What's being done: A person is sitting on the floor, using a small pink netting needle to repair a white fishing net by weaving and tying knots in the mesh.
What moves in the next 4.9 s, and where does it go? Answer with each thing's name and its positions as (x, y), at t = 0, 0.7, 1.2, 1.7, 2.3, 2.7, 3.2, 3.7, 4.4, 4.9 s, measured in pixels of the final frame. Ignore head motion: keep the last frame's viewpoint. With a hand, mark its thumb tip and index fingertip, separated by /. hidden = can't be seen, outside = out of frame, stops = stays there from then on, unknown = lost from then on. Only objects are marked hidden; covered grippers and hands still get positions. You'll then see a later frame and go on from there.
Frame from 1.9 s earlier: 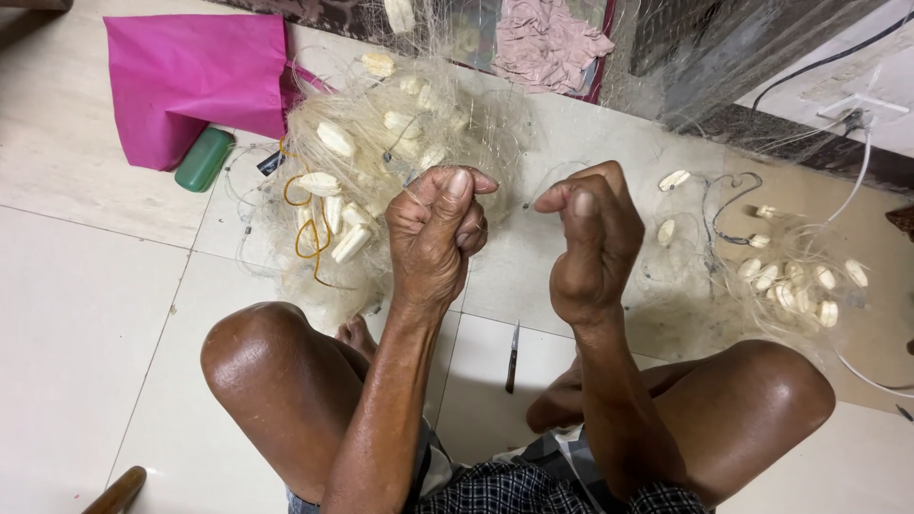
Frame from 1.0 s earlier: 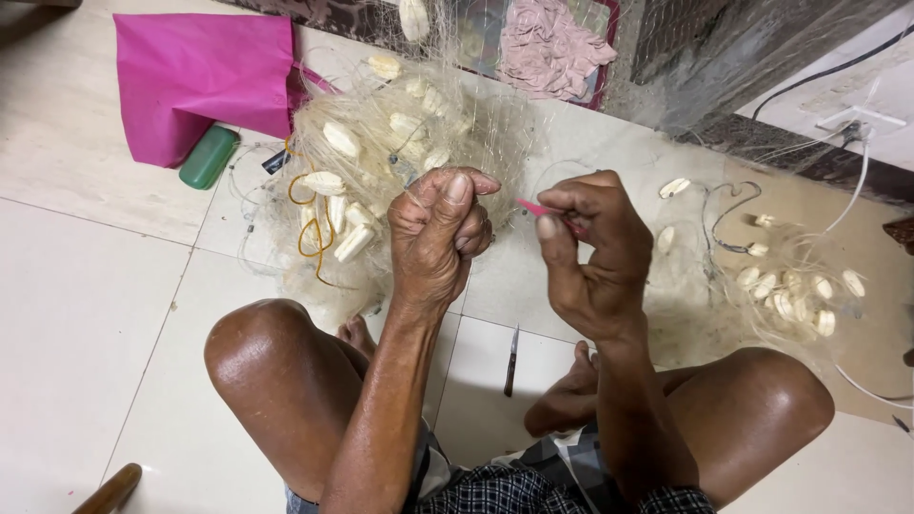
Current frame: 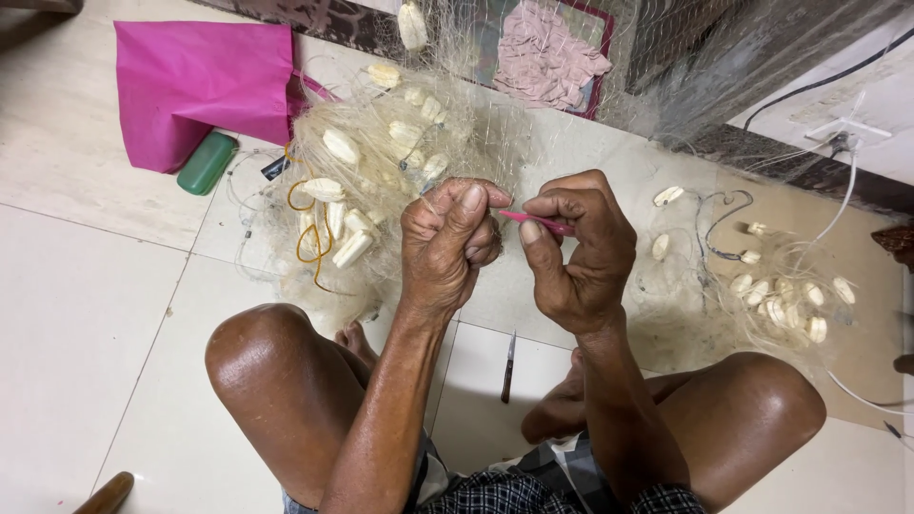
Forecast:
pink netting needle: (540, 221) (497, 222) (685, 339) (546, 234) (554, 227) (585, 224) (584, 212) (590, 235) (602, 220) (600, 227)
left hand: (475, 192)/(501, 199) (479, 191)/(501, 197) (484, 194)/(504, 194) (495, 208)/(497, 187) (504, 194)/(512, 188) (502, 203)/(506, 192) (503, 211)/(503, 196) (492, 200)/(496, 200) stops
right hand: (531, 215)/(527, 207) (458, 275)/(448, 267) (677, 330)/(722, 335) (481, 241)/(499, 201) (516, 215)/(511, 220) (559, 200)/(555, 206) (583, 173)/(581, 174) (573, 209)/(572, 213) (600, 177)/(597, 183) (592, 185)/(593, 188)

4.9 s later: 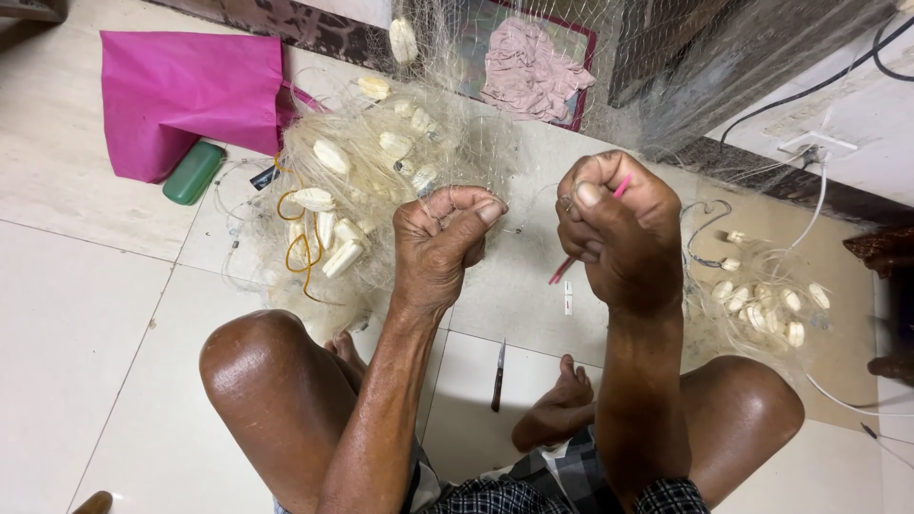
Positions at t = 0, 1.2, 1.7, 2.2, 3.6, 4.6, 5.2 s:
pink netting needle: (590, 231) (765, 329) hidden hidden hidden hidden (768, 253)
left hand: (491, 207)/(491, 204) (483, 208)/(485, 204) (482, 203)/(484, 201) (482, 204)/(484, 201) (493, 212)/(488, 200) (476, 205)/(475, 198) (455, 205)/(454, 198)
right hand: (583, 192)/(583, 194) (833, 351)/(831, 396) unknown

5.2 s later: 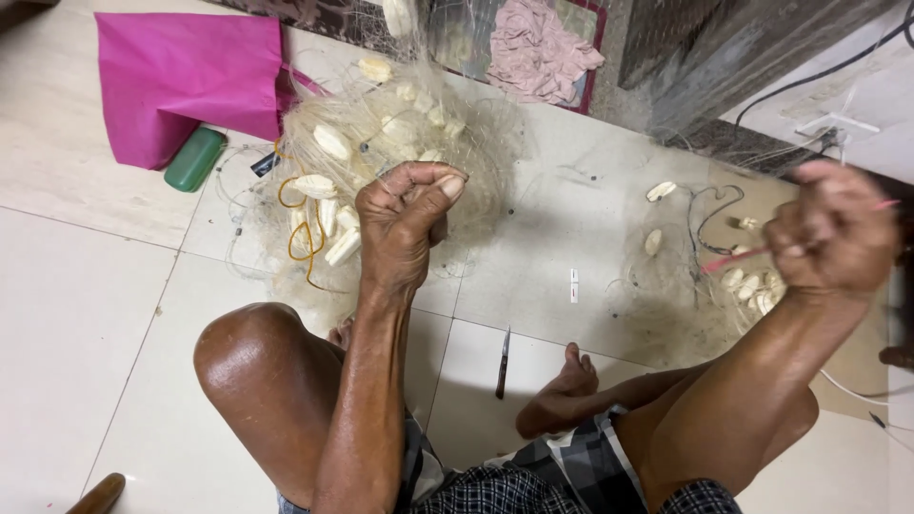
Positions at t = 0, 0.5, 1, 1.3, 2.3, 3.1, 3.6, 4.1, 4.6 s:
pink netting needle: (785, 240) (641, 220) (572, 206) (585, 222) (602, 259) (648, 315) (516, 375) (492, 341) (572, 273)
left hand: (454, 188)/(454, 180) (475, 200)/(476, 185) (477, 192)/(478, 184) (472, 196)/(478, 185) (444, 189)/(458, 179) (457, 200)/(454, 183) (475, 227)/(452, 195) (452, 195)/(462, 192) (447, 178)/(466, 190)
right hand: (832, 186)/(817, 169) (580, 191)/(595, 148) (504, 178)/(509, 169) (531, 191)/(531, 194) (536, 239)/(534, 228) (579, 300)/(581, 304) (448, 385)/(449, 378) (442, 335)/(434, 311) (598, 244)/(534, 215)

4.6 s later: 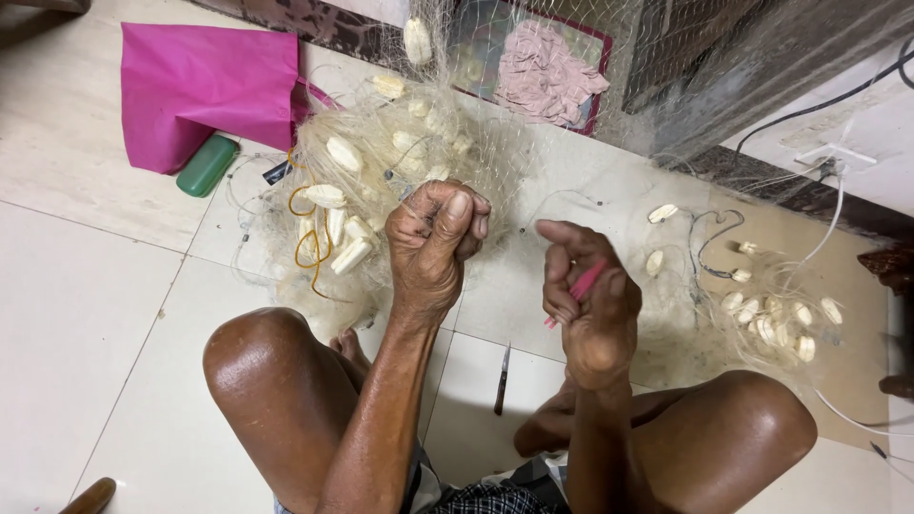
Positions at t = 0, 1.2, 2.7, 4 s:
pink netting needle: (580, 288) (520, 233) (604, 387) (717, 378)
white fishing net with floats: (411, 161) (403, 163) (388, 171) (392, 175)
right hand: (605, 261)/(543, 233) (526, 218)/(518, 204) (709, 488)/(724, 468) (704, 371)/(684, 344)

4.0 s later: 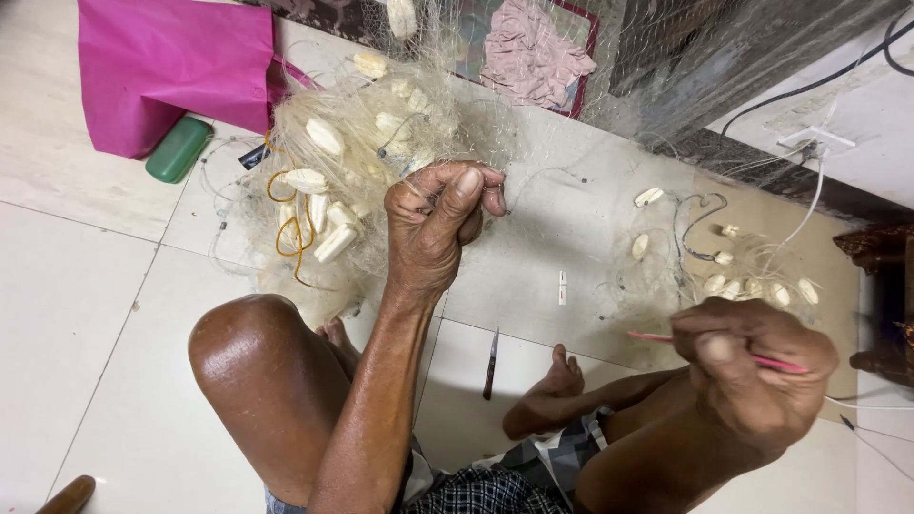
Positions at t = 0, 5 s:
white fishing net with floats: (396, 144) (418, 138)
left hand: (472, 180)/(492, 177) (527, 201)/(516, 180)

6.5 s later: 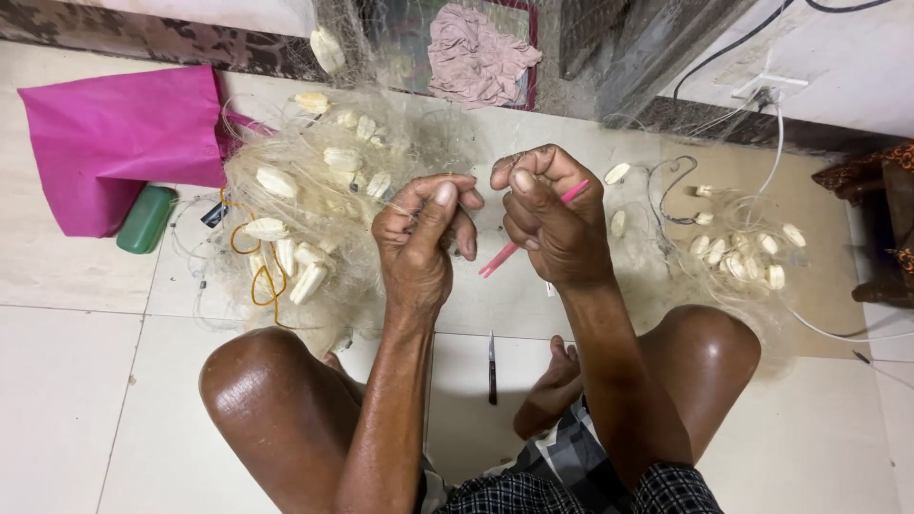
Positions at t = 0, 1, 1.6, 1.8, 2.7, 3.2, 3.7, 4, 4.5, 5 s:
pink netting needle: (534, 228) (533, 237) (540, 240) (545, 238) (542, 235) (553, 233) (552, 237) (557, 235) (593, 255) (527, 329)
white fishing net with floats: (347, 178) (357, 180) (363, 177) (363, 176) (357, 177) (351, 177) (345, 178) (337, 178) (331, 173) (394, 203)
left hand: (445, 189)/(465, 182) (429, 195)/(435, 171) (448, 207)/(449, 166) (463, 217)/(460, 167) (470, 221)/(469, 212) (473, 220)/(469, 214) (477, 214)/(470, 213) (473, 213)/(467, 210) (387, 158)/(416, 162) (396, 199)/(397, 182)
right hand: (522, 178)/(517, 176) (538, 183)/(534, 185) (540, 188)/(542, 190) (546, 191)/(546, 188) (530, 186)/(529, 187) (542, 186)/(538, 188) (535, 186)/(535, 190) (545, 182)/(544, 188) (633, 194)/(614, 190) (541, 295)/(539, 301)

